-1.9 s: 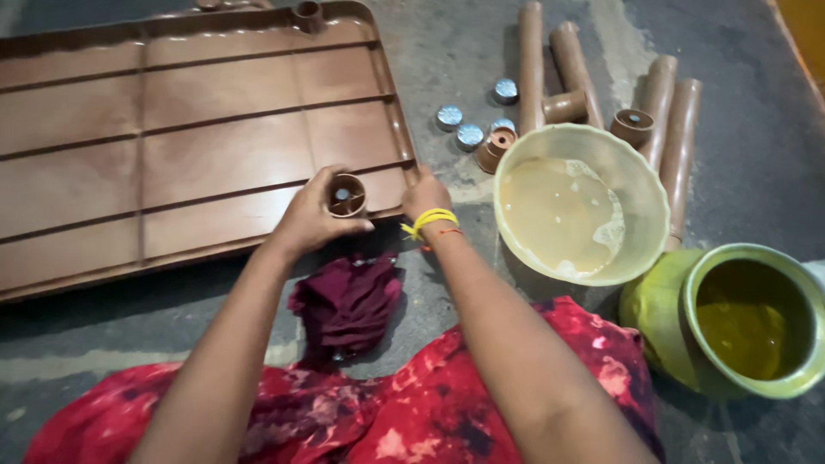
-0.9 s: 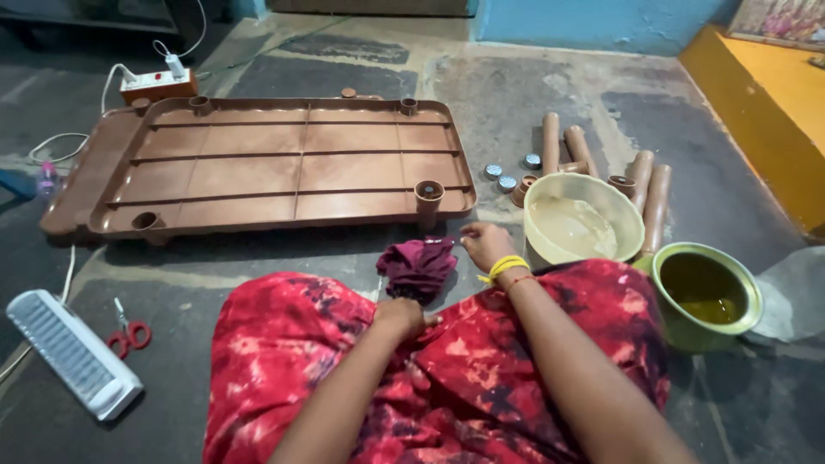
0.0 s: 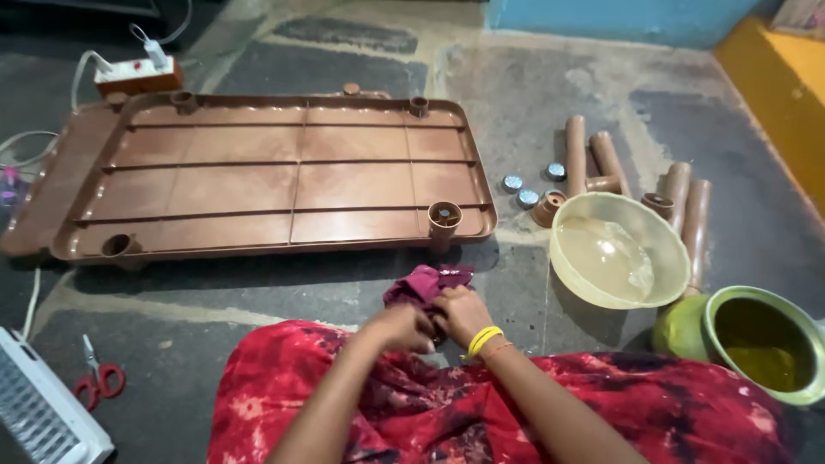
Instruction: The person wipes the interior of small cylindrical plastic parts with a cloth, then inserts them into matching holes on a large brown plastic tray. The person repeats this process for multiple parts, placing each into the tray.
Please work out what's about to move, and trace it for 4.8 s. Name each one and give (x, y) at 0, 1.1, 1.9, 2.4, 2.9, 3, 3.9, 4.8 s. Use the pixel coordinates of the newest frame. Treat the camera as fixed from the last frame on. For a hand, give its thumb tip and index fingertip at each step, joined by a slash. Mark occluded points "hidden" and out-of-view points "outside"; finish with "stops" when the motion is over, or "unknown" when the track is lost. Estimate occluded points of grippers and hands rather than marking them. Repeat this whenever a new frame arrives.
maroon patterned cloth: (425, 291) (432, 255) (450, 239) (454, 243) (448, 255) (449, 252) (456, 261) (463, 251)
short brown plastic cylinder: (443, 218) (448, 206) (446, 203) (446, 203) (443, 207) (444, 206) (448, 209) (450, 198)
large brown plastic tray: (297, 174) (297, 174) (297, 174) (297, 174) (297, 174) (297, 174) (308, 167) (317, 168)
left hand: (428, 350)/(432, 336) (434, 220)/(424, 191) (439, 221)/(421, 187) (438, 226)/(426, 188) (429, 221)/(425, 209) (428, 225)/(425, 200) (417, 228)/(416, 209) (388, 221)/(389, 216)
right hand: (436, 320)/(433, 307) (465, 208)/(468, 193) (471, 186)/(476, 178) (453, 189)/(451, 184) (428, 220)/(453, 186) (428, 219)/(460, 188) (475, 224)/(478, 210) (469, 207)/(464, 186)

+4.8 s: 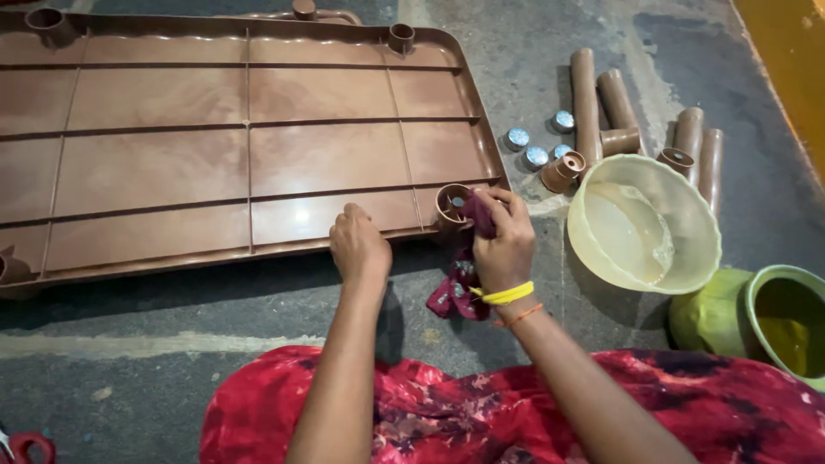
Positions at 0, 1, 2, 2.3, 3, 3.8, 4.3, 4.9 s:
maroon patterned cloth: (467, 264) (426, 248) (489, 315) stops
short brown plastic cylinder: (455, 205) (460, 201) (441, 213) (438, 212) (443, 215) (428, 213) (433, 216) (435, 214)
large brown plastic tray: (249, 142) (249, 134) (260, 138) (279, 132) (267, 141) stops
left hand: (362, 223)/(362, 216) (313, 232)/(318, 229) (477, 217)/(427, 173) (473, 219)/(452, 190) (435, 262)/(394, 194) (430, 244)/(424, 235) stops
right hand: (483, 218)/(478, 190) (391, 209)/(387, 213) (472, 261)/(475, 228) (476, 240)/(473, 234) (461, 224)/(484, 179) (424, 222)/(440, 197) (434, 236)/(440, 202) (425, 231)/(451, 201)

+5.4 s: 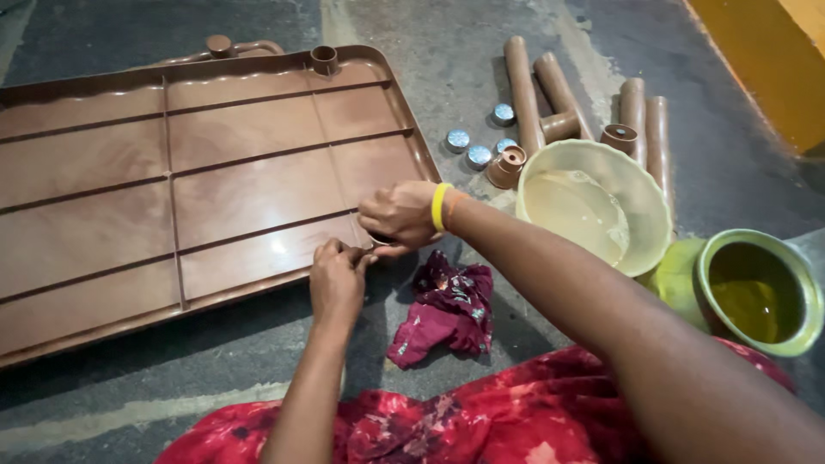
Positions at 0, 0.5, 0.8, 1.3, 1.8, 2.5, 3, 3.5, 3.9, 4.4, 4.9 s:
large brown plastic tray: (171, 187) (165, 184) (165, 185) (171, 184) (189, 183) (182, 187) (184, 180) (173, 176) (177, 182) (189, 176) (186, 178)
left hand: (374, 256)/(363, 253) (369, 255)/(359, 253) (364, 255)/(359, 251) (416, 240)/(357, 194) (407, 228)/(393, 210) (405, 226)/(356, 210) (401, 240)/(369, 195) (401, 242)/(380, 206) (404, 229)/(362, 211) (413, 231)/(360, 199) (400, 246)/(371, 192)
right hand: (379, 257)/(376, 222) (370, 244)/(381, 216) (356, 220)/(386, 211) (410, 260)/(413, 238) (422, 250)/(418, 238) (417, 229)/(453, 201) (437, 211)/(438, 210) (435, 214)/(438, 219) (432, 221)/(434, 220) stops

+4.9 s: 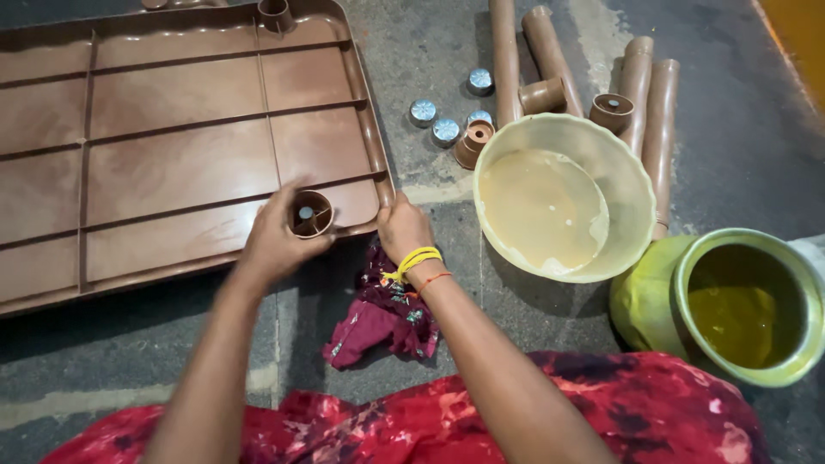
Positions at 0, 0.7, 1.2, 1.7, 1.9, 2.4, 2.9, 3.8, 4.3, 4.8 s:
large brown plastic tray: (85, 152) (93, 149) (80, 152) (65, 152) (83, 151) (74, 150) (63, 157) (80, 156) stops
left hand: (335, 232)/(300, 171) (336, 216)/(285, 172) (334, 237)/(320, 188) (334, 212)/(318, 190) (340, 221)/(326, 190) (335, 207)/(323, 193) (326, 204)/(303, 187) (339, 211)/(328, 197) (335, 219)/(306, 190) (344, 213)/(281, 195)

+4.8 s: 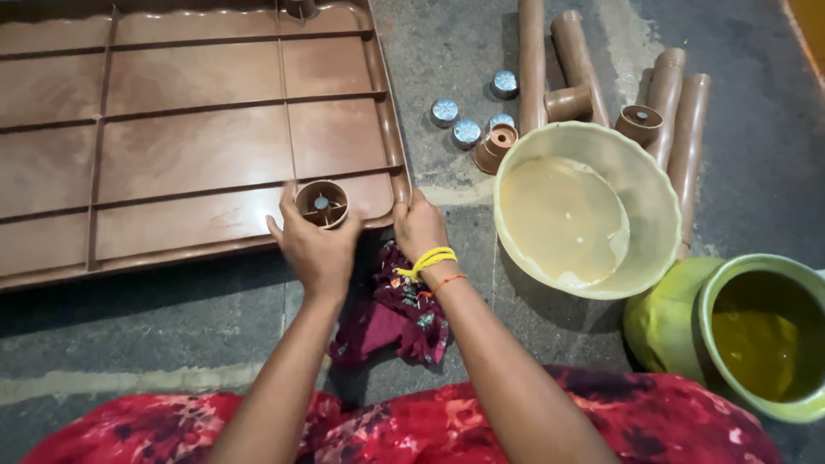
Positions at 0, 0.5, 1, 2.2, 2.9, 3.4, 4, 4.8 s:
short brown plastic cylinder: (321, 205) (322, 199) (334, 201) (336, 200) stops
large brown plastic tray: (98, 130) (87, 126) (71, 132) (83, 127) (92, 129) (93, 128) (97, 127) (100, 131)
left hand: (362, 208)/(300, 185) (328, 239)/(308, 183) (282, 241)/(279, 232) (291, 242)/(285, 232) stops
right hand: (402, 198)/(409, 202) (399, 193)/(425, 177) (306, 205)/(356, 158) (313, 229)/(361, 159) (314, 197)/(356, 178) (322, 219)/(334, 177) (313, 226)/(346, 158) (309, 195)/(348, 183)

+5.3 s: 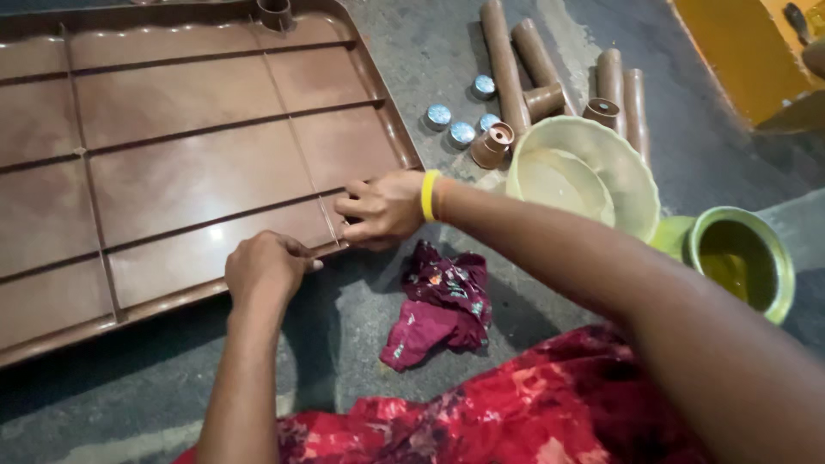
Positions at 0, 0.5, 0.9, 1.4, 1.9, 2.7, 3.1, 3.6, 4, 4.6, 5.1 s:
short brown plastic cylinder: (367, 215) (359, 210) (365, 213) (352, 206) (357, 208) (352, 214) (350, 216) (347, 211) (348, 218) (347, 212) (350, 210)
large brown plastic tray: (88, 162) (88, 160) (87, 163) (82, 157) (127, 162) (112, 159) (108, 166) (114, 160) (83, 164) (99, 163) (95, 158)
left hand: (318, 265)/(306, 256) (312, 259)/(301, 250) (316, 268)/(303, 258) (369, 222)/(297, 172) (378, 203)/(369, 192) (381, 225)/(350, 190) (391, 217)/(314, 200) (375, 228)/(338, 185) (382, 205)/(329, 197) (383, 226)/(331, 203) (382, 225)/(328, 190)
right hand: (367, 244)/(361, 228) (335, 238)/(341, 177) (350, 236)/(366, 185) (366, 250)/(380, 204) (370, 239)/(375, 207) (374, 236)/(370, 226) (383, 224)/(372, 202) (374, 237)/(367, 220) (386, 240)/(373, 219) (379, 238)/(376, 227) (379, 234)/(373, 223)

